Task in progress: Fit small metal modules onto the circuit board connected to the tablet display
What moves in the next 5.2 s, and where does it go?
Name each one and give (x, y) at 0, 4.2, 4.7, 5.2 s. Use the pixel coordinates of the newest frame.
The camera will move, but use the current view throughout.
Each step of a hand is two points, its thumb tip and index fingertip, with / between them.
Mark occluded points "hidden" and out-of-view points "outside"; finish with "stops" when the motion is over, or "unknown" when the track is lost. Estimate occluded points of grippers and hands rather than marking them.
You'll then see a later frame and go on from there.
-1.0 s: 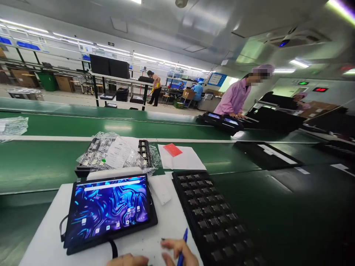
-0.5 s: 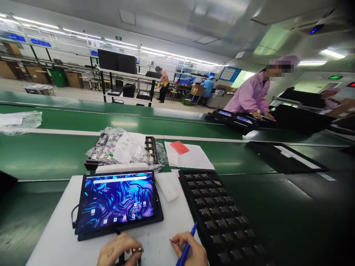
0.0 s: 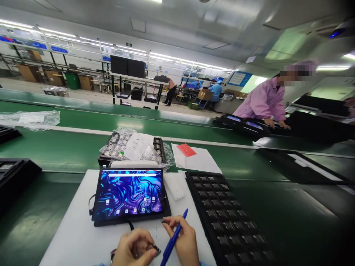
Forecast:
blue pen: (174, 238) (176, 250) (177, 248) (178, 245)
small metal module: hidden (151, 245) (149, 235) (152, 243)
small black and yellow card tray: (164, 221) (156, 250) (157, 248) (157, 246)
right hand: (164, 224)/(170, 230) (155, 252)/(168, 261) unknown

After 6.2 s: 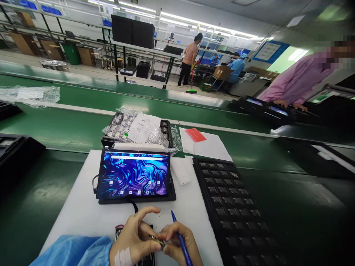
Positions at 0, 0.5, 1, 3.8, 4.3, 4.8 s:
small metal module: (159, 241) (161, 248) (159, 230) hidden (158, 231) (156, 231)
left hand: (162, 248)/(156, 213) (162, 259)/(163, 251) (153, 252)/(152, 246) unknown
right hand: (166, 251)/(167, 242) (165, 246)/(170, 244) (166, 234)/(168, 240) unknown

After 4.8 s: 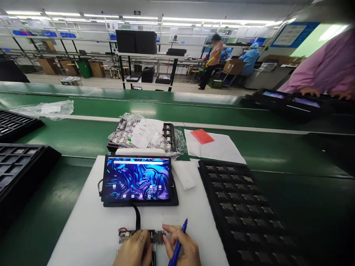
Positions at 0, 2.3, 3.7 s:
blue pen: (179, 242) (192, 252) outside
small metal module: (158, 236) outside (173, 263)
left hand: (142, 244)/(146, 251) outside outside
right hand: (168, 236)/(171, 246) (188, 230)/(188, 230) (185, 246)/outside

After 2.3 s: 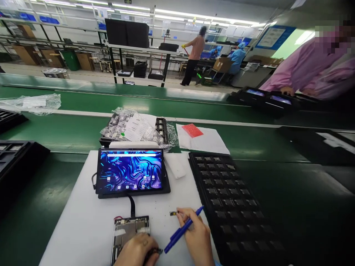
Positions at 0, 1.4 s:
blue pen: (183, 231) (194, 252)
small metal module: (159, 250) (166, 242)
left hand: (149, 253)/(158, 253) outside/(170, 257)
right hand: (178, 213)/(179, 213) (176, 227)/(182, 246)

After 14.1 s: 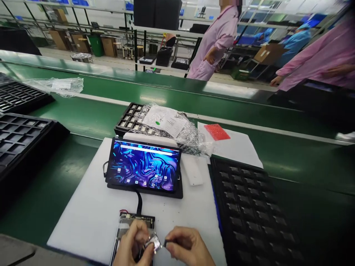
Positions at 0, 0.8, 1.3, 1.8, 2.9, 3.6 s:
small black and yellow card tray: (166, 242) (161, 245) (160, 246) (166, 254) hidden hidden
small metal module: (154, 243) (152, 247) (154, 245) (159, 254) (162, 262) (158, 226)
left hand: (150, 239)/(147, 241) (147, 242)/(154, 239) (151, 246)/(155, 237) (157, 250)/(155, 245) outside/(161, 265) (138, 230)/(147, 224)
right hand: (165, 248)/(162, 244) (157, 248)/(157, 244) (156, 253)/(157, 232) (166, 253)/(169, 264) (162, 262)/(163, 257) (160, 227)/(162, 231)

